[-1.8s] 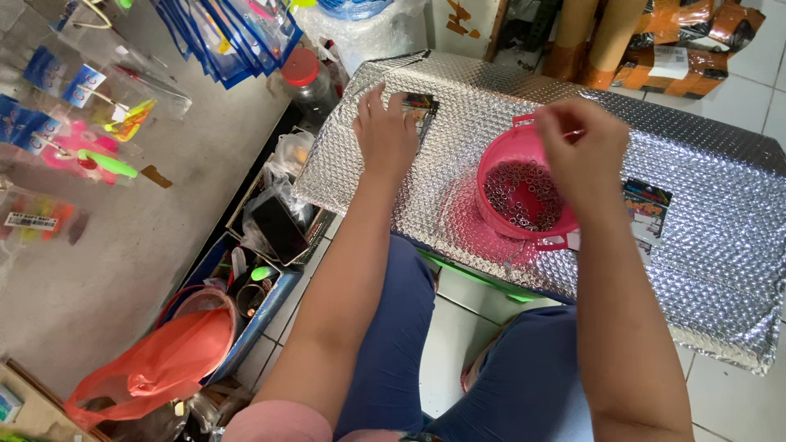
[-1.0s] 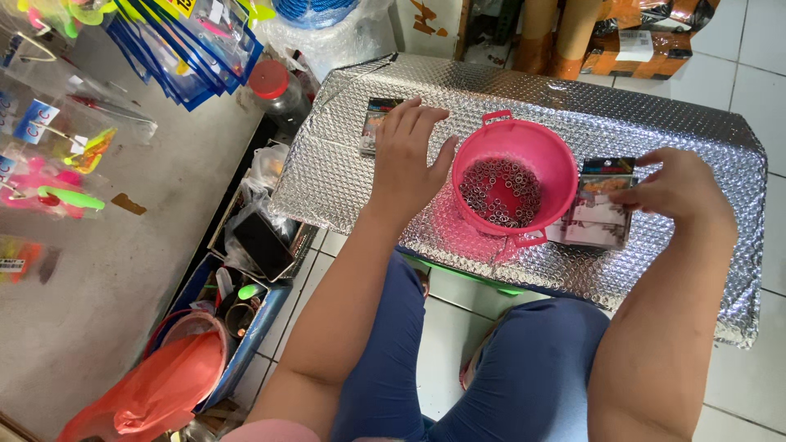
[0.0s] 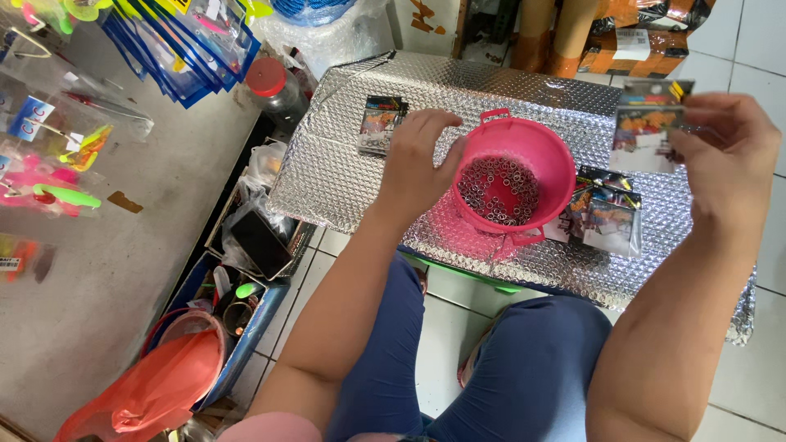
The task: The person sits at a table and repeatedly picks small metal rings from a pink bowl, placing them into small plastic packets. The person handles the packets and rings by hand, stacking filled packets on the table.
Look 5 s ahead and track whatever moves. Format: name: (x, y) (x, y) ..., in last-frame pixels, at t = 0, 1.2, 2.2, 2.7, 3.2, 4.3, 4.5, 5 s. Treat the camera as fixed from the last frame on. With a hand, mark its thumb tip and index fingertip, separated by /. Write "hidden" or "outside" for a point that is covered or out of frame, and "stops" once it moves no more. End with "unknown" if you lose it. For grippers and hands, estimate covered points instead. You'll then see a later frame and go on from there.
small plastic packet with black printed header: (648, 126) (462, 138) (442, 135) (432, 133) (428, 133) (417, 121) (420, 122) (429, 131)
left hand: (463, 139)/(462, 125) (493, 158)/(484, 93) (491, 159)/(465, 121) (476, 159)/(454, 121) (479, 159)/(455, 122) (465, 149)/(436, 117) (466, 151)/(439, 119) (464, 161)/(447, 123)
right hand: (673, 131)/(689, 105) (486, 140)/(494, 119) (482, 208)/(482, 204) (487, 202)/(473, 198) (469, 121)/(466, 111) (501, 207)/(497, 200) (501, 211)/(493, 202) (467, 128)/(474, 122)

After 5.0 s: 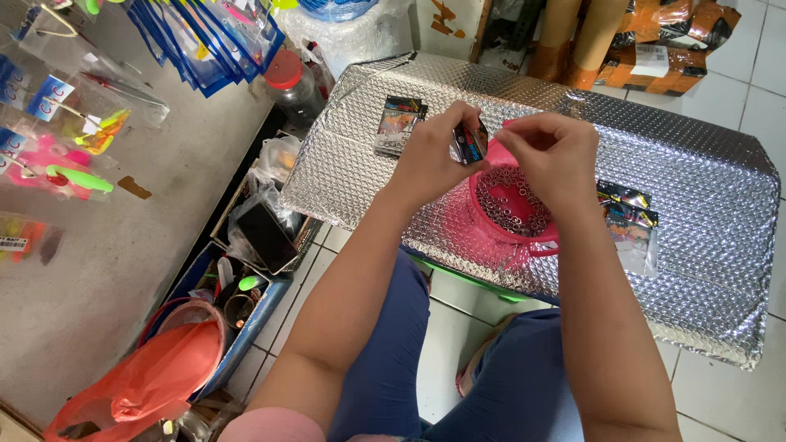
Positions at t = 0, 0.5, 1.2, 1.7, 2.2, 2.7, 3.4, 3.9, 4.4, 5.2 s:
small plastic packet with black printed header: (470, 140) (472, 144) (456, 133) (464, 138) (474, 150) (460, 135) (445, 125) (436, 122) (463, 133) (455, 129)
left hand: (487, 168)/(474, 130) (495, 175)/(477, 134) (488, 155)/(457, 123) (488, 171)/(466, 130) (491, 183)/(479, 140) (490, 162)/(460, 126) (483, 137)/(447, 114) (472, 118)/(435, 104) (484, 155)/(465, 119) (490, 147)/(454, 118)
right hand: (493, 136)/(501, 131) (498, 134)/(498, 126) (514, 223)/(510, 213) (519, 207)/(504, 199) (490, 143)/(490, 131) (500, 179)/(505, 174) (513, 216)/(508, 209) (513, 211)/(503, 207) (510, 141)/(508, 131) (504, 164)/(498, 155)

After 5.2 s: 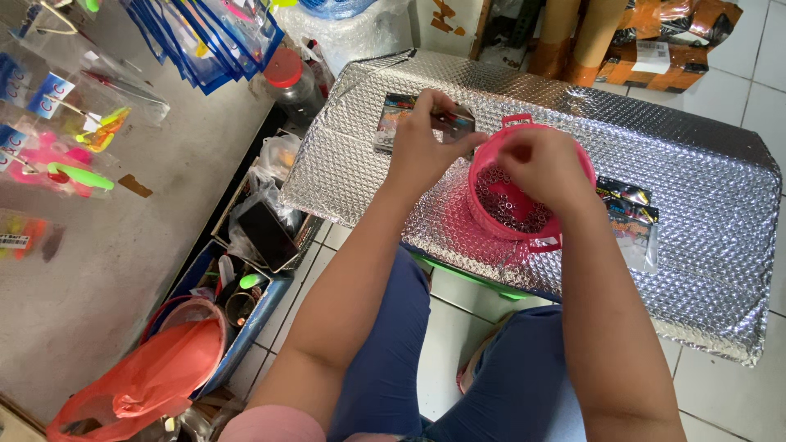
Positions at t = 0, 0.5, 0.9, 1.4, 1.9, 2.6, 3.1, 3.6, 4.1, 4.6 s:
small plastic packet with black printed header: (453, 124) (452, 128) (458, 127) (467, 140) (467, 141) (465, 139) (465, 137) (468, 140) stops
left hand: (488, 142)/(453, 113) (485, 137)/(449, 113) (484, 154)/(457, 118) (487, 168)/(472, 131) (489, 173)/(471, 133) (483, 169)/(468, 132) (481, 169)/(467, 132) (485, 173)/(473, 134) stops
right hand: (503, 159)/(497, 150) (507, 221)/(506, 208) (516, 153)/(503, 144) (483, 133)/(488, 121) (481, 138)/(485, 125) (491, 219)/(501, 201) (507, 207)/(497, 201) (489, 136)/(495, 126) (487, 140)/(487, 130) (487, 143)/(484, 134)

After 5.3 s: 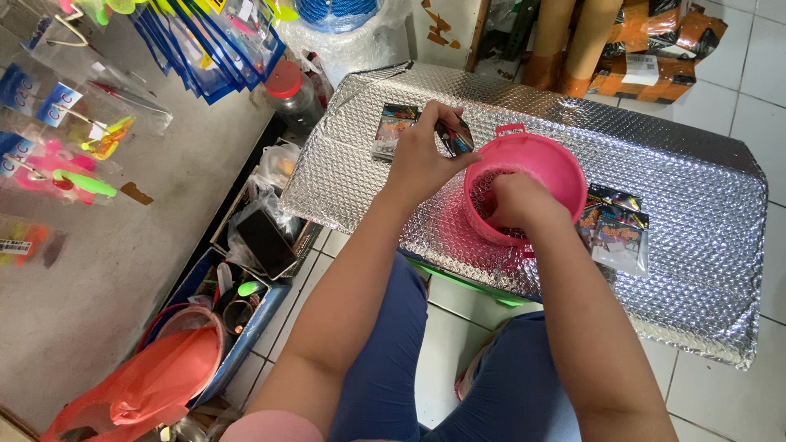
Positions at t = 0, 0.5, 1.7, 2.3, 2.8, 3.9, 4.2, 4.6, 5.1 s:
small plastic packet with black printed header: (454, 136) (455, 136) (463, 150) (453, 136) (455, 137) (448, 133) (436, 126) (439, 129) (462, 149)
left hand: (479, 160)/(453, 127) (480, 162)/(454, 129) (481, 173)/(466, 140) (478, 162)/(450, 128) (477, 162)/(452, 129) (473, 158)/(448, 125) (464, 147)/(432, 118) (464, 153)/(436, 121) (482, 175)/(468, 140)
right hand: (490, 229)/(496, 210) (502, 217)/(496, 208) (479, 149)/(476, 141) (493, 228)/(498, 209) (508, 217)/(501, 208) (508, 145)/(511, 135) (485, 217)/(497, 204) (503, 216)/(496, 208) (477, 146)/(481, 136)

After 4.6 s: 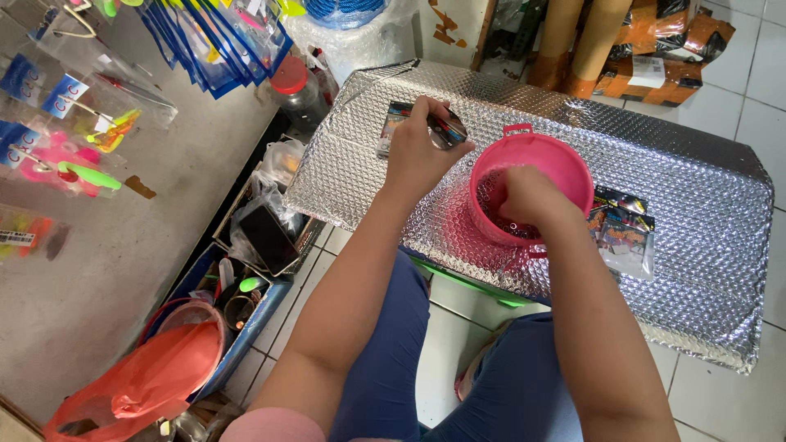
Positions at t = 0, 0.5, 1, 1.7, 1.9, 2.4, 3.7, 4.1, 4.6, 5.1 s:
small plastic packet with black printed header: (447, 128) (469, 148) (462, 138) (468, 143) (476, 149) (474, 140) (514, 142) (514, 141) (493, 140) (446, 108)
left hand: (471, 152)/(444, 120) (489, 175)/(476, 139) (482, 167)/(463, 131) (487, 171)/(470, 135) (490, 177)/(480, 140) (501, 168)/(477, 97) (483, 176)/(498, 146) (478, 173)/(498, 147) (485, 157)/(484, 142) (437, 120)/(422, 101)
right hand: (508, 217)/(501, 208) (485, 146)/(489, 135) (496, 222)/(497, 218) (499, 148)/(500, 136) (492, 147)/(494, 136) (486, 149)/(495, 134) (553, 113)/(545, 116) (553, 114)/(543, 118) (490, 149)/(504, 127) (492, 129)/(501, 140)

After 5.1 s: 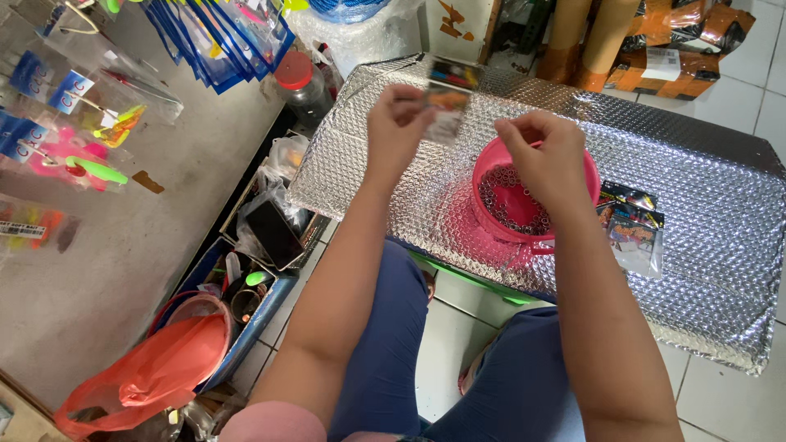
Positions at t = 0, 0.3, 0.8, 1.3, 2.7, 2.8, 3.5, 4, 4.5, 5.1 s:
small plastic packet with black printed header: (447, 101) (399, 108) (407, 114) (403, 106) (497, 131) (493, 135) (481, 147) (455, 106) (407, 122) (405, 127)
left hand: (439, 113)/(423, 94) (392, 109)/(384, 98) (400, 118)/(387, 98) (400, 96)/(387, 74) (497, 130)/(488, 121) (501, 133)/(484, 94) (481, 121)/(475, 118) (442, 111)/(434, 91) (397, 119)/(395, 115) (503, 111)/(496, 106)
right hand: (494, 122)/(504, 134) (511, 122)/(517, 131) (565, 106)/(572, 123) (575, 106)/(575, 117) (524, 119)/(533, 116) (517, 123)/(526, 118) (500, 136)/(507, 123) (507, 118)/(519, 101) (564, 105)/(578, 99) (608, 229)/(641, 206)

